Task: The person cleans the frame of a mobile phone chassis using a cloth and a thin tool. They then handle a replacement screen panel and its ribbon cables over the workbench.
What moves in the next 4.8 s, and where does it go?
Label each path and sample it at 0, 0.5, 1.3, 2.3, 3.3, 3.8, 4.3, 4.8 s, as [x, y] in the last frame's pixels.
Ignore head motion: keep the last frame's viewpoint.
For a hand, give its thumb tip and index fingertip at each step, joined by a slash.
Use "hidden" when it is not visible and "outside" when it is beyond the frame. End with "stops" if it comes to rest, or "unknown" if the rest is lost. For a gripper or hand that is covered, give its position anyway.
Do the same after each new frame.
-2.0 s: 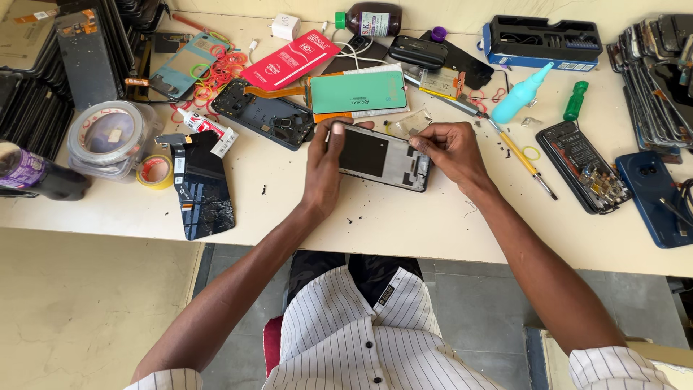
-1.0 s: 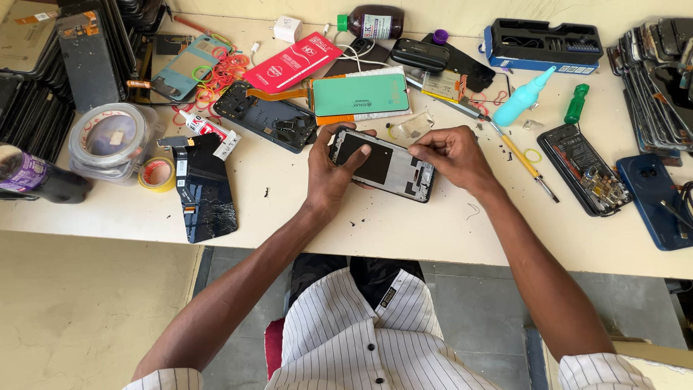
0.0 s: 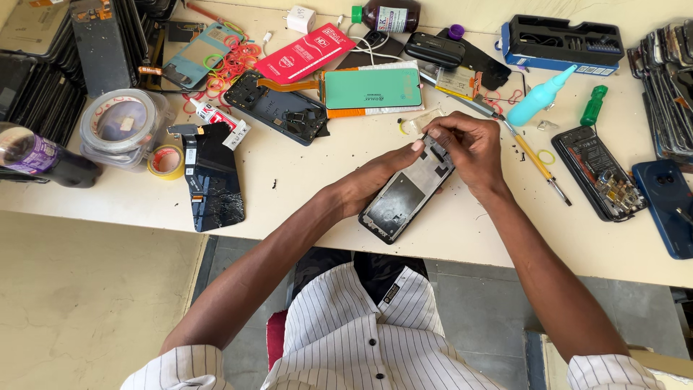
grey phone chassis frame: [407, 190] [411, 183] [404, 177] [404, 176] [405, 182] [403, 174] [400, 165] [400, 166]
left hand: [420, 141]/[425, 149] [410, 130]/[437, 154] [397, 125]/[439, 140] [393, 127]/[432, 133] [395, 130]/[438, 142] [385, 126]/[424, 128] [376, 118]/[411, 112] [369, 114]/[424, 118]
right hand: [430, 131]/[427, 128] [434, 135]/[430, 126] [444, 140]/[432, 124] [443, 135]/[434, 128] [431, 131]/[441, 146] [437, 128]/[428, 138] [426, 142]/[421, 118] [444, 123]/[431, 121]

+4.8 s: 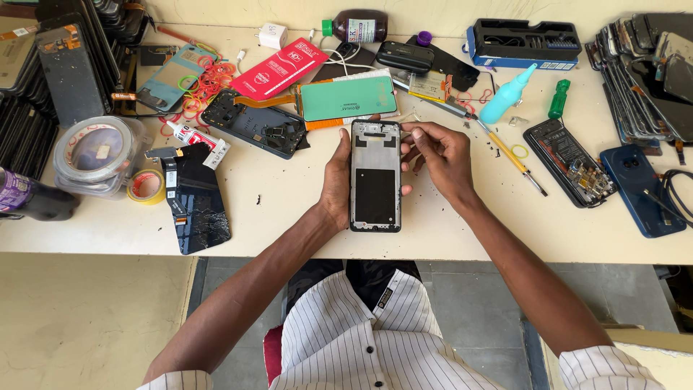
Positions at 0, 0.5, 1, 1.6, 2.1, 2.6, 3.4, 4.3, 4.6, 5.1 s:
grey phone chassis frame: [376, 175] [394, 190] [376, 173] [371, 175] [356, 171] [305, 167] [266, 220] [296, 223] [286, 235] [287, 249]
red screen protector packet: [279, 69] [279, 69] [279, 69] [279, 69] [279, 69] [279, 69] [260, 88] [226, 85] [199, 120] [199, 120]
green replacement screen panel with ribbon cable: [348, 97] [348, 97] [348, 97] [348, 97] [348, 97] [348, 97] [348, 97] [309, 120] [280, 163] [280, 163]
cracked black phone screen: [197, 200] [197, 200] [197, 200] [197, 200] [197, 200] [197, 200] [197, 200] [197, 200] [179, 210] [169, 221]
left hand: [340, 127]/[395, 127] [345, 129]/[412, 118] [343, 122]/[392, 121] [331, 125]/[387, 130] [312, 123]/[363, 115] [254, 112]/[320, 118] [230, 157]/[291, 168] [275, 163]/[321, 177] [294, 192]/[326, 206] [304, 212]/[334, 230]
right hand: [414, 131]/[402, 129] [426, 125]/[414, 124] [415, 140]/[415, 128] [433, 147]/[423, 138] [387, 138]/[379, 129] [338, 127]/[325, 122] [272, 113]/[247, 73] [254, 88]/[227, 59] [202, 186]/[151, 146] [203, 162]/[158, 139]

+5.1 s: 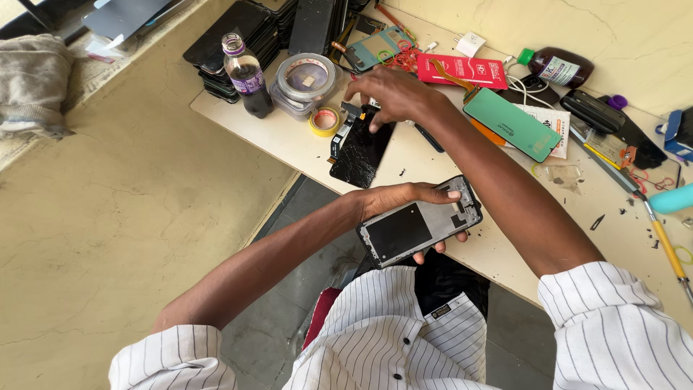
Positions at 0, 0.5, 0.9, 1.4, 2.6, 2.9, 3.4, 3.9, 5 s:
grey phone chassis frame: [420, 221] [427, 219] [430, 231] [413, 249] [353, 285] [357, 289] [406, 303] [502, 243] [516, 249]
grey cleaning cloth: [35, 85] [35, 85] [35, 85] [35, 85] [35, 85] outside [208, 217] [401, 283] [512, 318]
cracked black phone screen: [362, 148] [404, 156] stops
silver tape roll: [306, 77] [309, 69] [322, 69] hidden [350, 76] stops
left hand: [458, 195]/[467, 226] [462, 207]/[473, 227] [470, 234]/[468, 249] [448, 253]/[454, 264] [387, 297]/[408, 278] [401, 304]/[408, 303] [442, 328]/[470, 320] [552, 222]/[550, 244] [561, 278]/[551, 252]
right hand: [370, 127]/[348, 96] [336, 85]/[331, 73] [351, 76]/[344, 69] [298, 84]/[310, 67] [50, 41]/[79, 32] [74, 87]/[43, 56] [243, 162]/[254, 158] [533, 269]/[491, 245] [579, 314]/[586, 311]

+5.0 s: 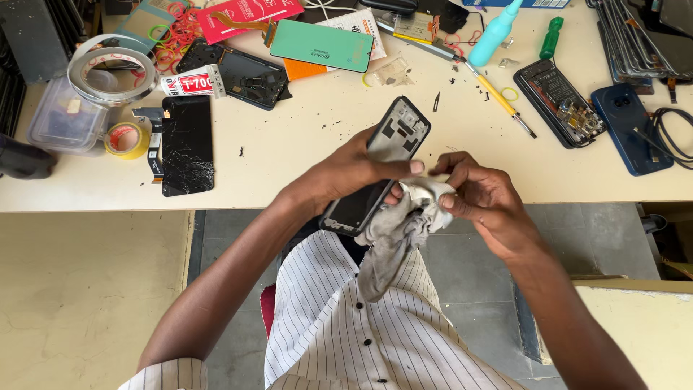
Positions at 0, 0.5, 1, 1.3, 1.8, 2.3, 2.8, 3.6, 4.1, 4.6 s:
grey phone chassis frame: [377, 166] [371, 151] [372, 140] [374, 141] [374, 143] [378, 139] [367, 146] [364, 149] [367, 150] [371, 152]
grey cleaning cloth: [403, 230] [488, 209] [480, 151] [426, 159] [427, 164] [464, 156] [458, 162] stops
left hand: [416, 176]/[410, 151] [364, 81]/[421, 101] [386, 89]/[424, 92] [381, 95]/[415, 94] [383, 96]/[413, 124] [383, 118]/[405, 124] [368, 112]/[393, 129] [370, 120]/[390, 134] [376, 115]/[395, 141] [378, 125]/[393, 138]
right hand: [447, 198]/[452, 192] [491, 133]/[502, 129] [406, 132]/[404, 115] [412, 119]/[406, 105] [412, 118]/[396, 108] [395, 124]/[385, 117] [380, 129]/[373, 118] [380, 125]/[387, 107] [379, 121]/[384, 112] [372, 118]/[375, 117]

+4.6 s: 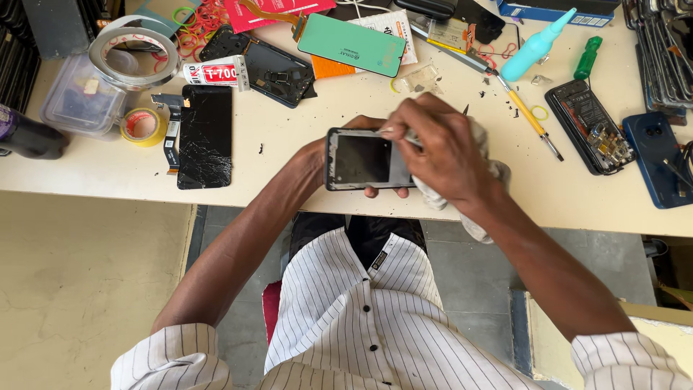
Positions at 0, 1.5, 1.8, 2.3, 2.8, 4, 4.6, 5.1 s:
grey phone chassis frame: [384, 159] [373, 155] [369, 156] [371, 157] [380, 158] [374, 163] [370, 168] [378, 165]
grey cleaning cloth: [472, 175] [480, 189] [468, 184] [489, 177] [488, 166] [481, 145] [454, 192] [443, 206]
left hand: [395, 133]/[408, 147] [386, 125]/[412, 138] [385, 117]/[414, 138] [385, 125]/[416, 129] [395, 130]/[410, 138] [403, 131]/[404, 146] [401, 129]/[408, 143] [390, 132]/[405, 144]
right hand: [390, 125]/[393, 125] [419, 118]/[421, 119] [428, 113]/[424, 115] [434, 121]/[431, 120] [414, 118]/[415, 123] [369, 133]/[380, 135] [374, 131]/[385, 141] [391, 123]/[393, 128]

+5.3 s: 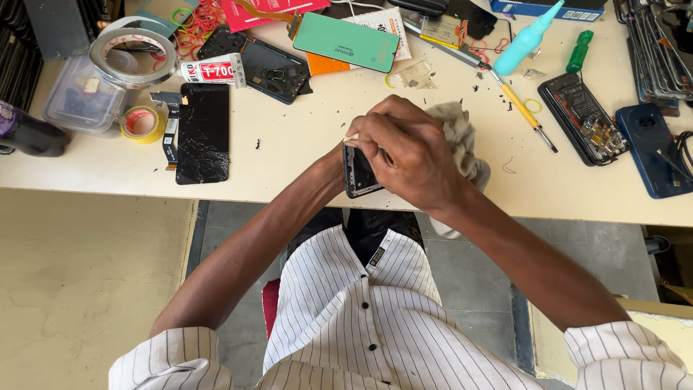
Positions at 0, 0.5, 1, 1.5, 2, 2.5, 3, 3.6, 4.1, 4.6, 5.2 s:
grey phone chassis frame: [364, 173] [380, 167] [371, 169] [384, 163] [382, 161] [370, 162] [372, 165] [371, 166] [378, 168] [382, 169] [387, 179]
grey cleaning cloth: [457, 157] [437, 200] [450, 179] [442, 203] [444, 194] [449, 189] [450, 186] [445, 186] [449, 183] [450, 174] [444, 175]
left hand: [394, 115]/[398, 133] [382, 118]/[404, 126] [402, 138]/[410, 131] [379, 114]/[405, 133] [389, 122]/[415, 139] [380, 116]/[416, 127] [376, 118]/[411, 116] [381, 116]/[411, 130] [384, 120]/[413, 133] [383, 124]/[405, 104] [391, 113]/[397, 92]
right hand: [364, 142]/[370, 141] [384, 128]/[390, 131] [364, 136]/[377, 138] [392, 119]/[387, 123] [406, 114]/[405, 115] [417, 106]/[420, 114] [425, 105]/[429, 114] [413, 118]/[430, 128] [422, 118]/[433, 131] [419, 109]/[442, 102] [399, 103]/[424, 91]

